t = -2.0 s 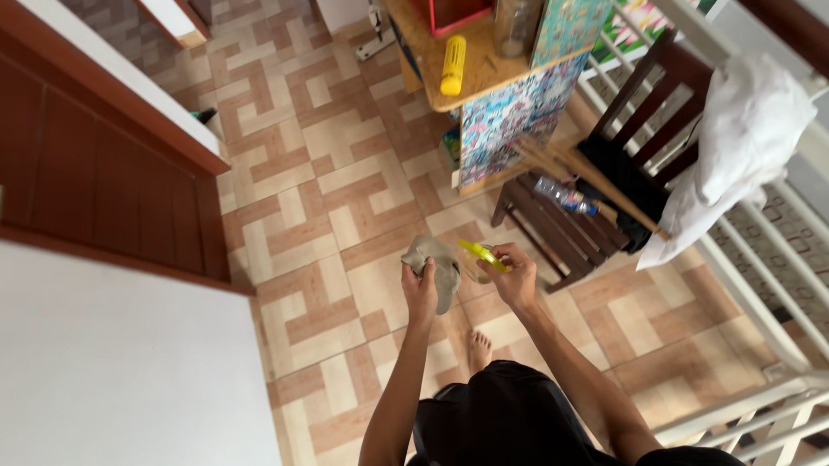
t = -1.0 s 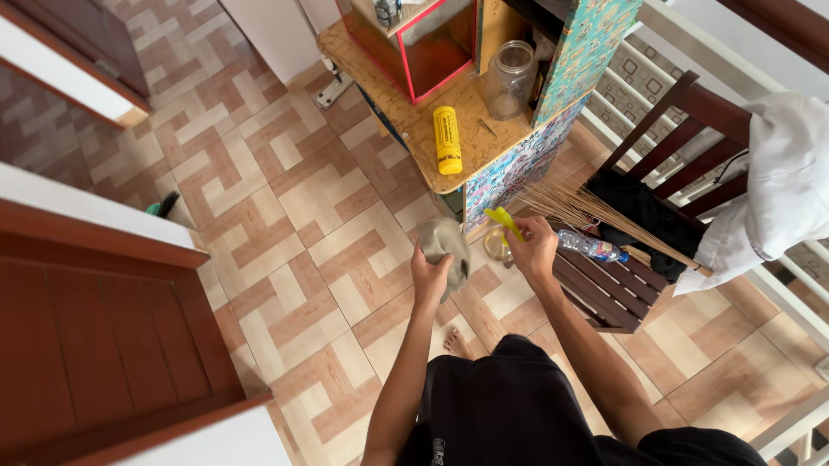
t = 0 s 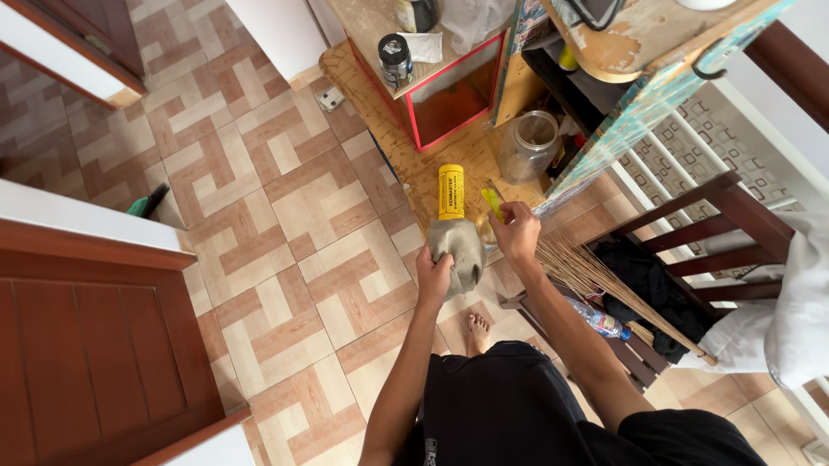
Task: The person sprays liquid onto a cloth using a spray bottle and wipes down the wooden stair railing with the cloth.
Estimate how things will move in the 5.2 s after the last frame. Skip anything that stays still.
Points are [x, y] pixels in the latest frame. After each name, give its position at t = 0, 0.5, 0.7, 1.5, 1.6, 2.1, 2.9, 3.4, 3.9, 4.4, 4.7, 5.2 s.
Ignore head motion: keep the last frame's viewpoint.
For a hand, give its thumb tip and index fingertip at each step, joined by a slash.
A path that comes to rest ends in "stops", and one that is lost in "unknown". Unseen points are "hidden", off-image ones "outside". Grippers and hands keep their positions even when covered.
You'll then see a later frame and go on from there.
grey-beige cloth: [457, 251] [456, 243] [457, 243] [491, 277] [504, 295] [620, 427] outside outside outside outside outside outside
left hand: [448, 257]/[451, 245] [448, 250]/[450, 236] [449, 249]/[451, 234] [490, 283]/[494, 258] [497, 294]/[504, 268] [613, 390]/[624, 355] outside outside outside outside outside outside
right hand: [491, 214]/[502, 210] [481, 197]/[493, 190] [481, 195]/[495, 189] [518, 285]/[505, 280] [521, 305]/[517, 296] [630, 462]/[657, 439] outside outside outside outside outside outside

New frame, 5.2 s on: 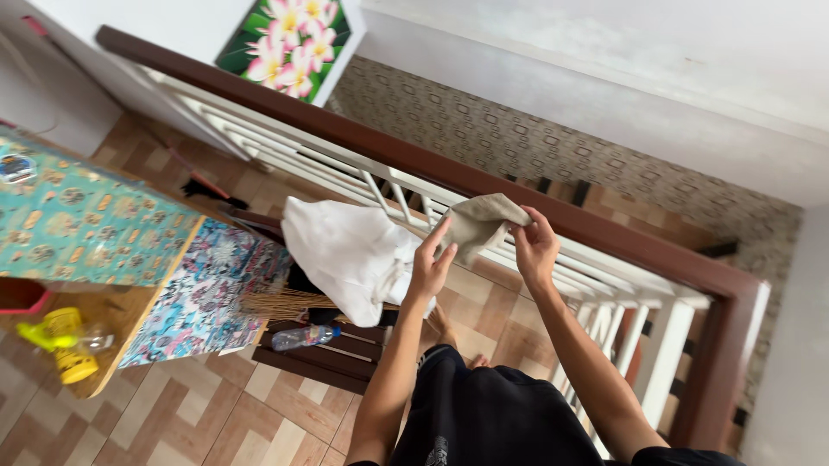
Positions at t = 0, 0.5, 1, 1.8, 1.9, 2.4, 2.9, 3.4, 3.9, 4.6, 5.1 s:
grey-beige cloth: [482, 223] [409, 152] [367, 133] [327, 108] [338, 112] [342, 113] [256, 79] [292, 89] [220, 64] [262, 80] [224, 71]
left hand: [455, 244]/[449, 216] [394, 178]/[381, 160] [353, 153]/[340, 150] [318, 123]/[312, 116] [320, 125]/[313, 116] [313, 136]/[307, 128] [284, 115]/[278, 110] [264, 95]/[256, 90] [256, 95]/[248, 89] [253, 102]/[247, 99] [262, 94]/[250, 88]
right hand: [513, 225]/[519, 208] [416, 164]/[444, 123] [356, 152]/[366, 109] [328, 138]/[303, 100] [337, 141]/[313, 104] [335, 144]/[317, 104] [257, 110]/[228, 70] [289, 120]/[264, 85] [223, 93]/[188, 55] [259, 107]/[233, 72] [237, 93]/[214, 54]

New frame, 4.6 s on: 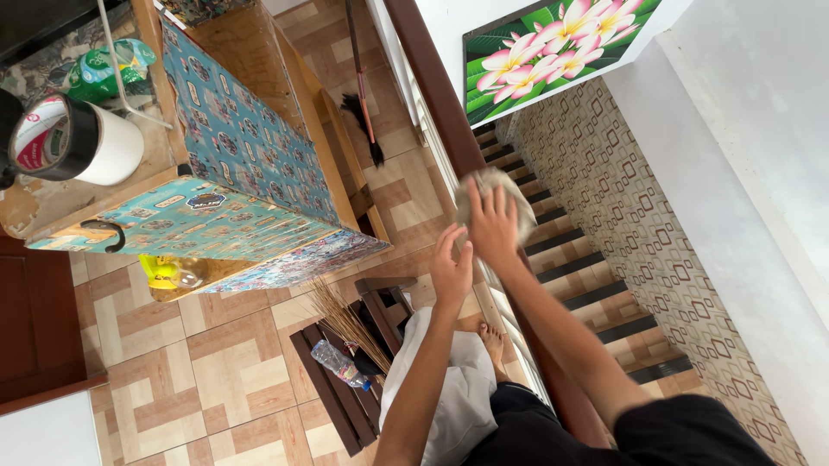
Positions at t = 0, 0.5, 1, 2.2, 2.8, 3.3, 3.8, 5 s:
grey-beige cloth: [495, 205] [466, 170] [503, 232] [465, 155] [513, 278] [474, 193] [518, 278] [491, 220]
left hand: [467, 243]/[464, 230] [484, 251]/[477, 230] [497, 248]/[479, 225] [464, 272]/[455, 250] [470, 281]/[464, 259] [470, 291]/[463, 269] [492, 296]/[482, 270] [496, 297]/[482, 271]
right hand: [468, 221]/[474, 179] [460, 196]/[472, 150] [500, 252]/[514, 202] [447, 188]/[440, 161] [486, 298]/[483, 273] [457, 222]/[456, 206] [487, 299]/[487, 268] [472, 246]/[505, 193]

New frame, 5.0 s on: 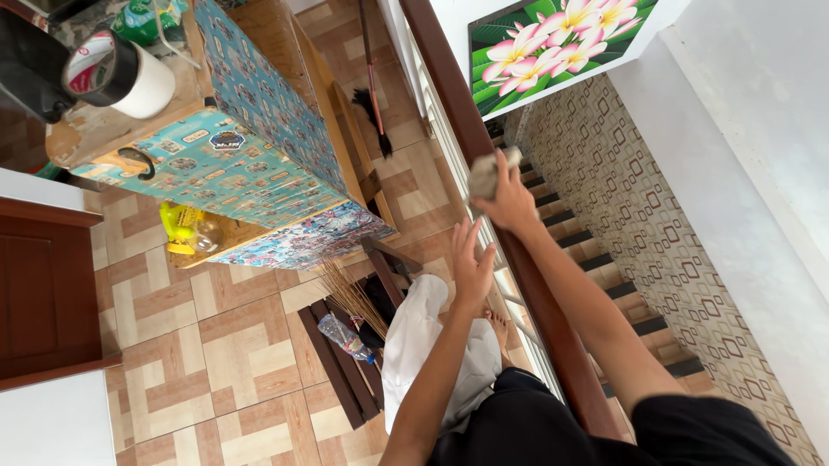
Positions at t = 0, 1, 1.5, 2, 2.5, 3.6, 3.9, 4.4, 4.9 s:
grey-beige cloth: [490, 175] [488, 176] [528, 261] [491, 187] [546, 309] [553, 282] [509, 191] [550, 284] [494, 169]
left hand: [494, 244]/[480, 221] [473, 253]/[461, 231] [480, 254]/[472, 230] [481, 270]/[475, 247] [506, 304]/[504, 281] [528, 245]/[513, 217] [533, 222]/[505, 196] [533, 227]/[500, 197] [521, 227]/[486, 200]
right hand: [472, 201]/[503, 147] [462, 200]/[475, 153] [503, 282]/[496, 254] [476, 217]/[464, 180] [523, 318]/[512, 288] [554, 277]/[547, 256] [509, 200]/[509, 171] [551, 289]/[549, 258] [492, 186]/[494, 145]

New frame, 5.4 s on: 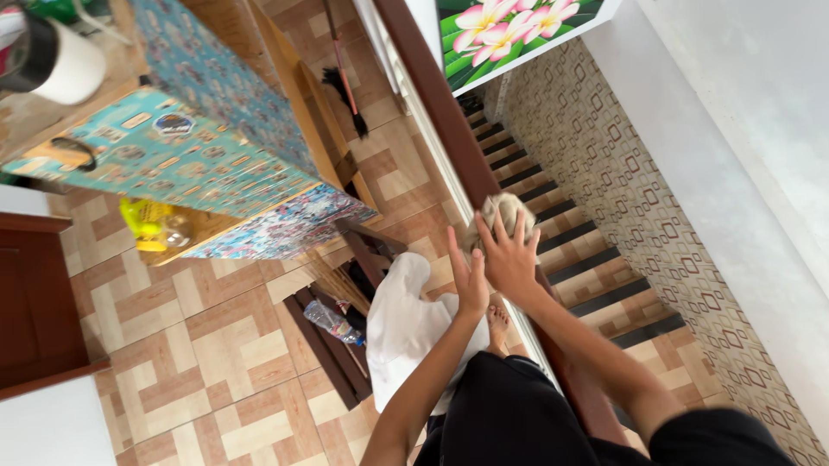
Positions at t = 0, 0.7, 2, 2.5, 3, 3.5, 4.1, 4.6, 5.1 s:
grey-beige cloth: [503, 220] [504, 231] [535, 295] [551, 317] [540, 303] [589, 393] [551, 313] [538, 304] [497, 214]
left hand: [476, 250]/[452, 229] [464, 278]/[455, 255] [486, 317]/[489, 295] [496, 300]/[496, 280] [495, 319]/[492, 296] [547, 323]/[538, 297] [548, 316]/[530, 287] [527, 314]/[516, 285] [487, 293]/[483, 271]
right hand: [479, 251]/[477, 215] [479, 266]/[474, 238] [491, 311]/[502, 262] [525, 334]/[524, 292] [503, 312]/[544, 258] [579, 380]/[591, 334] [543, 314]/[552, 273] [524, 308]/[545, 265] [477, 234]/[473, 203]

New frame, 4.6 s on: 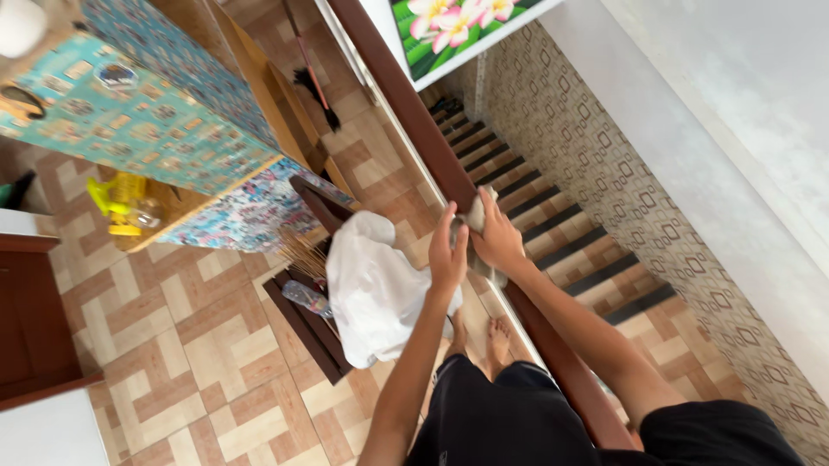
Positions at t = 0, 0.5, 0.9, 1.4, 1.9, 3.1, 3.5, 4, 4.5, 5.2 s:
grey-beige cloth: [481, 227] [438, 150] [464, 206] [441, 161] [460, 188] [462, 230] [528, 301] [504, 264] [474, 231] [476, 238]
left hand: [464, 228]/[453, 205] [423, 209]/[418, 191] [400, 207]/[392, 184] [423, 206]/[415, 183] [435, 212]/[429, 188] [477, 280]/[465, 252] [486, 310]/[475, 283] [475, 316]/[462, 288] [445, 268]/[434, 236] [439, 228]/[434, 199]
right hand: [468, 232]/[483, 188] [423, 174]/[413, 140] [435, 234]/[435, 201] [426, 185]/[407, 155] [440, 202]/[454, 149] [462, 253]/[490, 201] [507, 315]/[507, 278] [494, 292]/[473, 255] [463, 255]/[462, 202] [476, 251]/[474, 210]

